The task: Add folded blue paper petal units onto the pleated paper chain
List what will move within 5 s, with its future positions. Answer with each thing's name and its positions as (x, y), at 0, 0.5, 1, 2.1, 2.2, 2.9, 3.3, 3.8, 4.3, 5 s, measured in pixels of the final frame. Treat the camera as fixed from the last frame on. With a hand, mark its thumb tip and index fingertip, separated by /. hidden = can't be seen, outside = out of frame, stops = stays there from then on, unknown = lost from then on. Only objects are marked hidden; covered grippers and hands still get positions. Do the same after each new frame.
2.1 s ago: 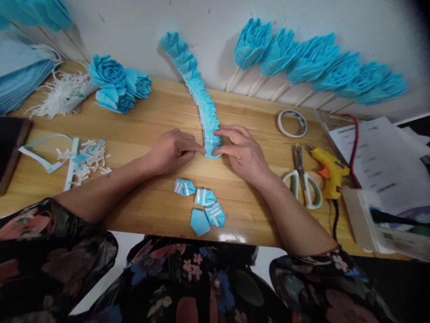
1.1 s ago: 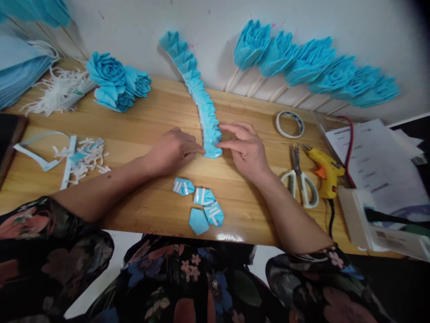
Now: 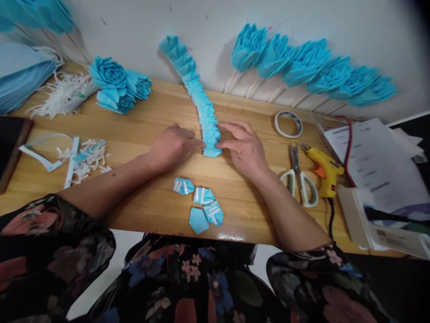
folded blue paper petal: (183, 186) (183, 186) (183, 186) (183, 186) (183, 186) (183, 186) (183, 186) (202, 155) (209, 153) (211, 147)
left hand: (193, 145)/(199, 148) (194, 145)/(202, 148) (194, 145)/(201, 149) (193, 146)/(202, 149) (192, 146)/(201, 149) (193, 147)/(202, 147) (193, 146)/(201, 147) (199, 142)/(194, 148) (209, 153)/(201, 156) (210, 150)/(201, 154)
right hand: (230, 144)/(214, 148) (230, 146)/(213, 150) (233, 143)/(217, 148) (230, 144)/(213, 149) (230, 144)/(213, 150) (212, 161)/(206, 163) (190, 182)/(190, 179) (210, 156)/(210, 155) (216, 144)/(209, 140) (207, 157)/(210, 159)

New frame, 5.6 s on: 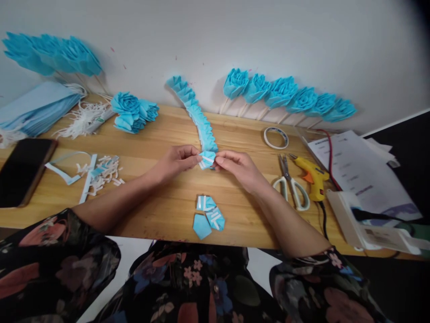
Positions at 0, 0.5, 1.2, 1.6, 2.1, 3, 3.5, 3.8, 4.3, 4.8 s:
folded blue paper petal: (207, 160) (206, 161) (204, 167) (209, 159) (213, 157) (210, 159) (210, 160) (210, 161) (210, 160) (213, 152)
left hand: (206, 160)/(199, 164) (212, 166)/(200, 169) (206, 164)/(198, 170) (204, 152)/(199, 154) (210, 161)/(209, 159) (208, 162)/(206, 165) (208, 164)/(207, 166) (208, 164)/(206, 167) (206, 162)/(206, 167) (129, 159)/(128, 165)
right hand: (214, 160)/(213, 166) (209, 167)/(215, 173) (210, 168)/(212, 173) (214, 158)/(215, 164) (215, 159)/(215, 162) (214, 163)/(211, 167) (213, 163)/(211, 167) (213, 164)/(211, 168) (213, 163)/(212, 167) (218, 154)/(218, 160)

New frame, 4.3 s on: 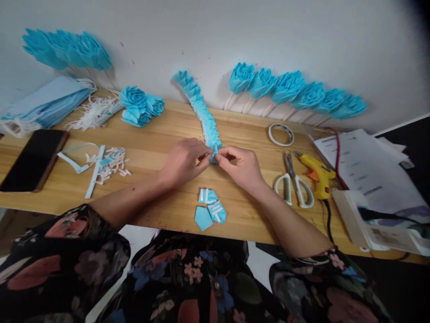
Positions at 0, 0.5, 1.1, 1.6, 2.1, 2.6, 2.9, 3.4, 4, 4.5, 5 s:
folded blue paper petal: (214, 153) (216, 145) (210, 152) (221, 138) (220, 140) (221, 139) (223, 141) (223, 145) (221, 138) (217, 141) (215, 143)
left hand: (209, 155)/(210, 160) (135, 150)/(134, 155) (174, 149)/(176, 143) (216, 141)/(211, 141) (217, 143)/(209, 148) (216, 148)/(217, 148) (216, 147)/(216, 147) (213, 148)/(216, 151) (166, 136)/(169, 139) (156, 148)/(155, 135) (211, 150)/(204, 154)
right hand: (217, 157)/(215, 160) (221, 147)/(222, 154) (217, 154)/(219, 160) (234, 139)/(224, 139) (223, 147)/(224, 154) (223, 148)/(221, 153) (222, 150)/(221, 154) (222, 151)/(220, 156) (225, 146)/(224, 152) (220, 149)/(220, 154) (217, 152)/(217, 158)

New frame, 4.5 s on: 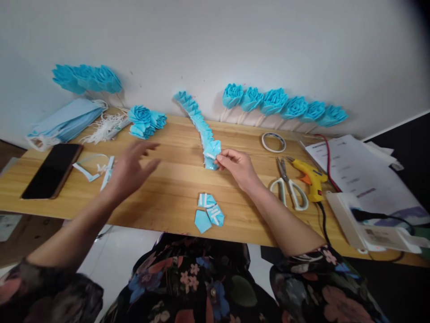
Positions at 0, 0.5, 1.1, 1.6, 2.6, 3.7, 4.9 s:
left hand: (159, 158)/(158, 146) (207, 158)/(202, 162) (208, 159)/(209, 158) (208, 160)/(210, 162) (209, 162)/(202, 165) (200, 155)/(196, 155) (153, 152)/(154, 156)

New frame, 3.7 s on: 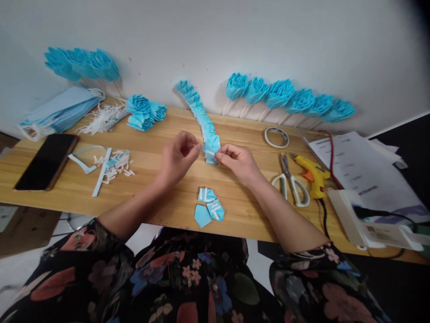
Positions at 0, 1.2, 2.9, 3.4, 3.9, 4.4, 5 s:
folded blue paper petal: (212, 146) (215, 143) (228, 134) (227, 134) (226, 135) (229, 134) (220, 146)
left hand: (201, 147)/(197, 148) (152, 144)/(154, 147) unknown
right hand: (215, 155)/(216, 159) (217, 152)/(219, 157) (229, 142)/(230, 147) (228, 142)/(229, 148) (227, 144)/(229, 149) (226, 143)/(226, 149) (231, 138)/(226, 139)

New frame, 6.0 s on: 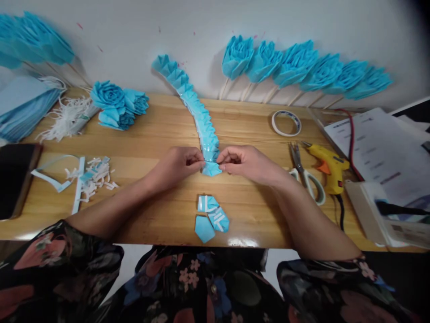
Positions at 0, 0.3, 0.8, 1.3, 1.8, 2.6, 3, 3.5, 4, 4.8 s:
left hand: (206, 164)/(201, 169) (204, 162)/(201, 167) (204, 162)/(199, 166) (202, 161)/(198, 166) (200, 160)/(204, 160) (193, 160)/(203, 162) stops
right hand: (219, 168)/(220, 166) (221, 166)/(223, 165) (221, 165)/(221, 166) (228, 160)/(215, 165) (223, 163)/(215, 168) (231, 154)/(217, 159) (223, 162)/(213, 167) (223, 163)/(214, 166) (222, 158)/(210, 164) (226, 160)/(211, 165)

